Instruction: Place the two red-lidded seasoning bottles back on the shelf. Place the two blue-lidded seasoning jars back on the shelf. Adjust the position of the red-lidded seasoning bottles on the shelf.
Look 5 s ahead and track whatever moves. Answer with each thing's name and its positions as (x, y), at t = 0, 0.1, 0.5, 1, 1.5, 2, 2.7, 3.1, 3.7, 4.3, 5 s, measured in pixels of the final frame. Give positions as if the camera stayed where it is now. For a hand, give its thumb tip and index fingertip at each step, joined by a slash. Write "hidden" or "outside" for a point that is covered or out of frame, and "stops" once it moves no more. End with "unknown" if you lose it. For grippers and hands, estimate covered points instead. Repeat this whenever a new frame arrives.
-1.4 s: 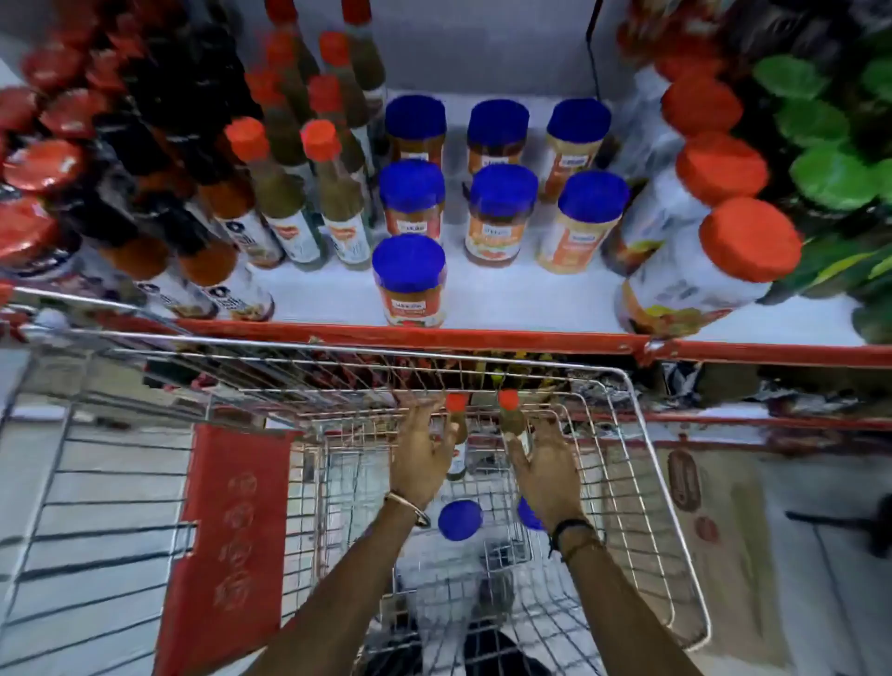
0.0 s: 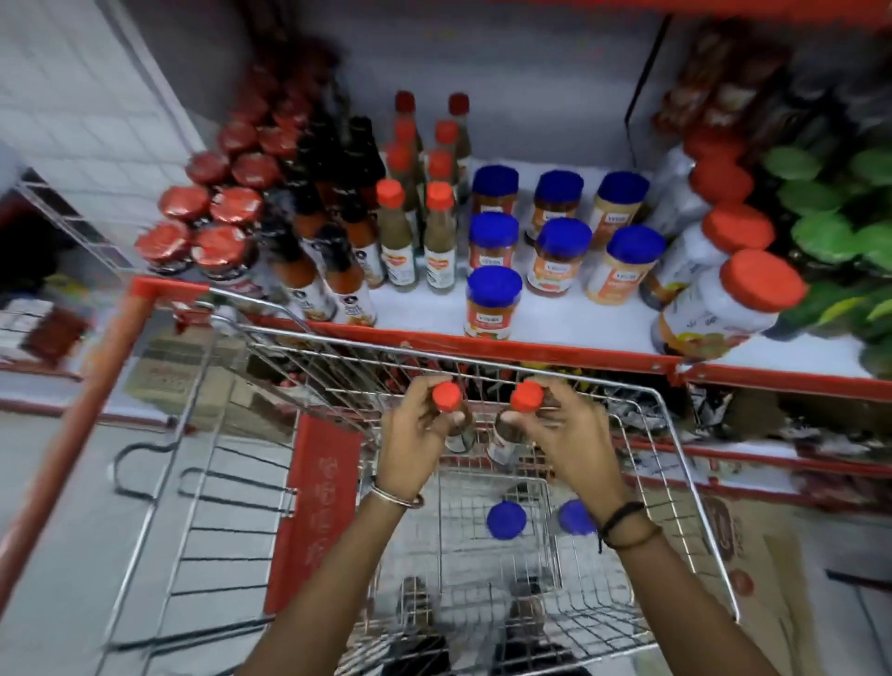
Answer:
red-capped green sauce bottle: (454, 421) (434, 397) (373, 279) (392, 281) (396, 279) (396, 279) (396, 279) (396, 279) (396, 279) (396, 279) (390, 285)
red-capped green sauce bottle: (513, 424) (499, 404) (442, 277) stops
blue-lidded seasoning jar: (506, 520) (506, 520) (506, 520) (506, 520) (506, 520) (511, 518) (523, 495) (563, 389) (581, 306) (563, 307) (563, 307)
blue-lidded seasoning jar: (574, 517) (574, 517) (574, 517) (574, 517) (574, 517) (573, 511) (588, 491) (657, 378) (639, 307) (628, 314) (628, 314)
left hand: (460, 416)/(454, 382) (437, 395)/(432, 353) (379, 273)/(366, 226) (395, 272)/(391, 230) (435, 344)/(433, 317) (521, 509)/(508, 477) (510, 511)/(522, 473) (570, 407)/(573, 352) (571, 316)/(588, 267) (525, 311)/(529, 283) (380, 263)/(400, 227)
right hand: (501, 415)/(517, 385) (487, 392)/(507, 359) (427, 253)/(457, 221) (418, 267)/(445, 245) (468, 347)/(492, 312) (554, 507)/(570, 486) (586, 513)/(592, 468) (645, 404)/(659, 345) (637, 314)/(640, 268) (592, 304)/(617, 262) (426, 271)/(436, 244)

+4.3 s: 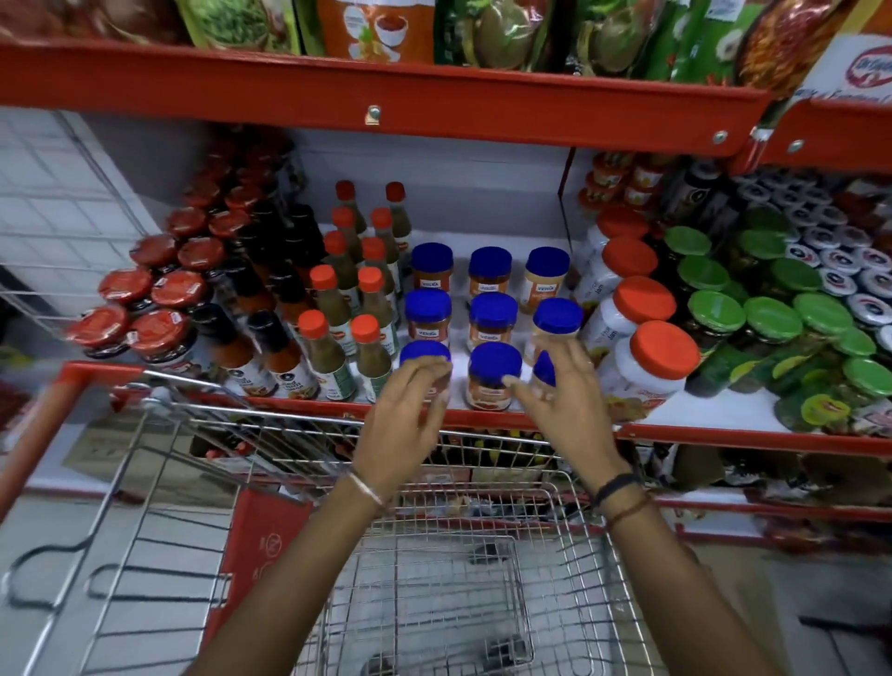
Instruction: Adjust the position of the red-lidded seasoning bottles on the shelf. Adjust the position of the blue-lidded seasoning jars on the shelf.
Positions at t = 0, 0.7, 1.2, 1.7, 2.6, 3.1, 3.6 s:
left hand: (444, 388)/(447, 360) (311, 341)/(331, 307) (316, 341)/(313, 309) (323, 351)/(304, 300) (462, 378)/(473, 363) (522, 413)/(532, 397) (552, 374)/(540, 369)
right hand: (508, 378)/(530, 338) (355, 348)/(365, 322) (355, 355)/(370, 330) (351, 360)/(362, 326) (534, 388)/(509, 368) (607, 420)/(580, 395) (615, 396)/(586, 391)

